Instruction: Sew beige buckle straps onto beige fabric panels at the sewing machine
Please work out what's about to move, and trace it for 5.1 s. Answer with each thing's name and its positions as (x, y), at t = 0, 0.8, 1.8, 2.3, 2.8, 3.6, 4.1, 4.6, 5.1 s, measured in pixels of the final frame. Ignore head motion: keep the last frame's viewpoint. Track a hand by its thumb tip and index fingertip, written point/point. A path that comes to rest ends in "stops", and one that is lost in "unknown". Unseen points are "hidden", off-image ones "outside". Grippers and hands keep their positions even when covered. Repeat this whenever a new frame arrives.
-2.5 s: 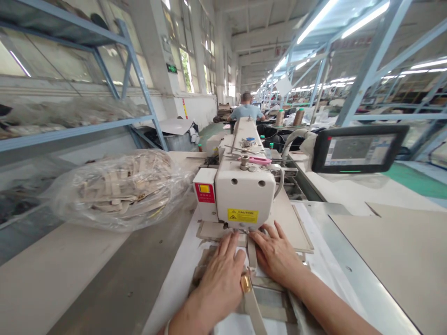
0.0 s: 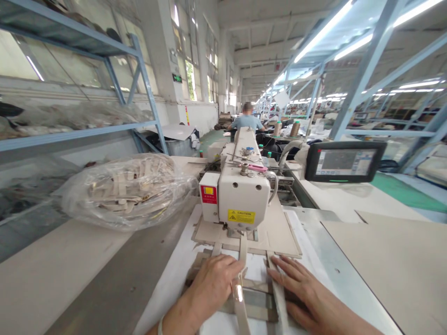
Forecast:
beige fabric panel with handle: (262, 231) (249, 258) hidden hidden hidden hidden hidden hidden hidden
beige strap with gold buckle: (239, 289) (244, 308) hidden hidden hidden hidden hidden hidden hidden
beige fabric panel with handle: (391, 270) (391, 270) (440, 283) (434, 281) (319, 242) (259, 229) stops
left hand: (233, 274)/(242, 277) (252, 282)/(262, 281) unknown
right hand: (293, 301)/(268, 272) (309, 309)/(285, 290) outside outside (330, 277)/(300, 259) (286, 266)/(276, 245) (281, 251)/(275, 232) (280, 261)/(282, 242) (280, 258)/(279, 241)

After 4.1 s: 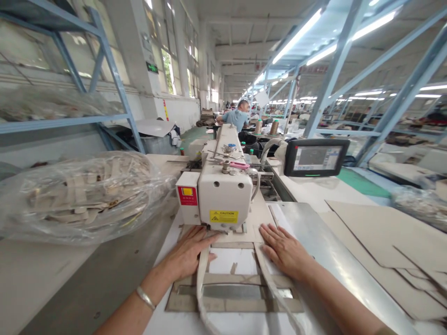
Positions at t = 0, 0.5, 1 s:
right hand: (264, 246)/(258, 229) (263, 257)/(264, 237) (263, 253)/(262, 236)

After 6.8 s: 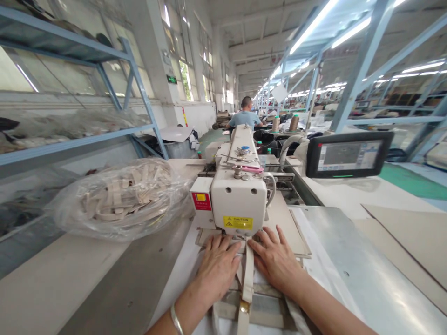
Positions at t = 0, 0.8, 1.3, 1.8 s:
beige fabric panel with handle: (269, 225) (268, 229) (268, 234) (261, 235)
beige strap with gold buckle: (246, 296) (246, 301) (247, 305) (240, 304)
left hand: (236, 257)/(241, 245) (236, 263)/(237, 249) (232, 270)/(237, 254) (207, 266)/(218, 261)
right hand: (255, 254)/(247, 244) (249, 258)/(244, 252) (248, 270)/(244, 255) (279, 278)/(262, 266)

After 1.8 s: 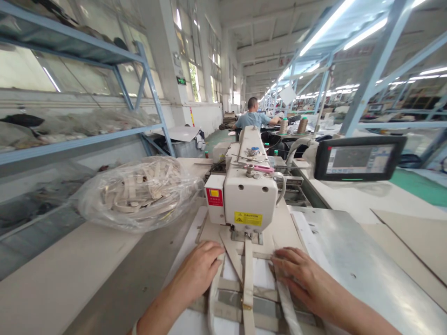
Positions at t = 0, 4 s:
beige fabric panel with handle: (419, 247) outside

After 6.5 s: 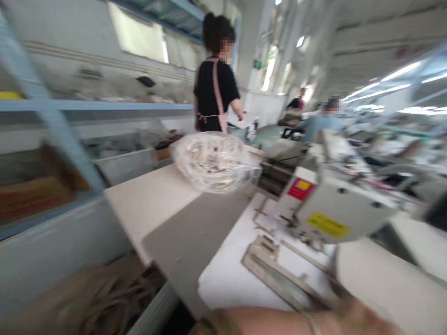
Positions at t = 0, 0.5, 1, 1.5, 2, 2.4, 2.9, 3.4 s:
beige fabric panel with handle: hidden (355, 268) (327, 243) (332, 245) (333, 248) (328, 246) (319, 247) (324, 247)

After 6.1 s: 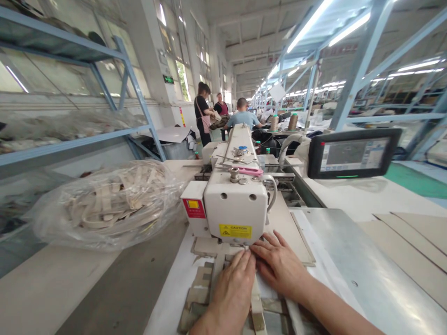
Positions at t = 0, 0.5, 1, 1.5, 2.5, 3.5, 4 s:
beige fabric panel with handle: (269, 233) (271, 233) (273, 231) (273, 236) (271, 236) (268, 242) (259, 246)
beige strap with gold buckle: (256, 305) (251, 290) (253, 282) (254, 309) (249, 312) (247, 300) hidden
left hand: (239, 274)/(254, 256) (239, 270)/(253, 254) (240, 270)/(252, 254) (238, 275)/(250, 261) (235, 278)/(249, 267) (245, 299)/(247, 278) (236, 277)/(239, 275)
right hand: (262, 266)/(246, 250) (257, 266)/(244, 249) (248, 251)/(247, 254) (255, 258)/(246, 253) (262, 267)/(246, 257) (271, 286)/(253, 278) unknown

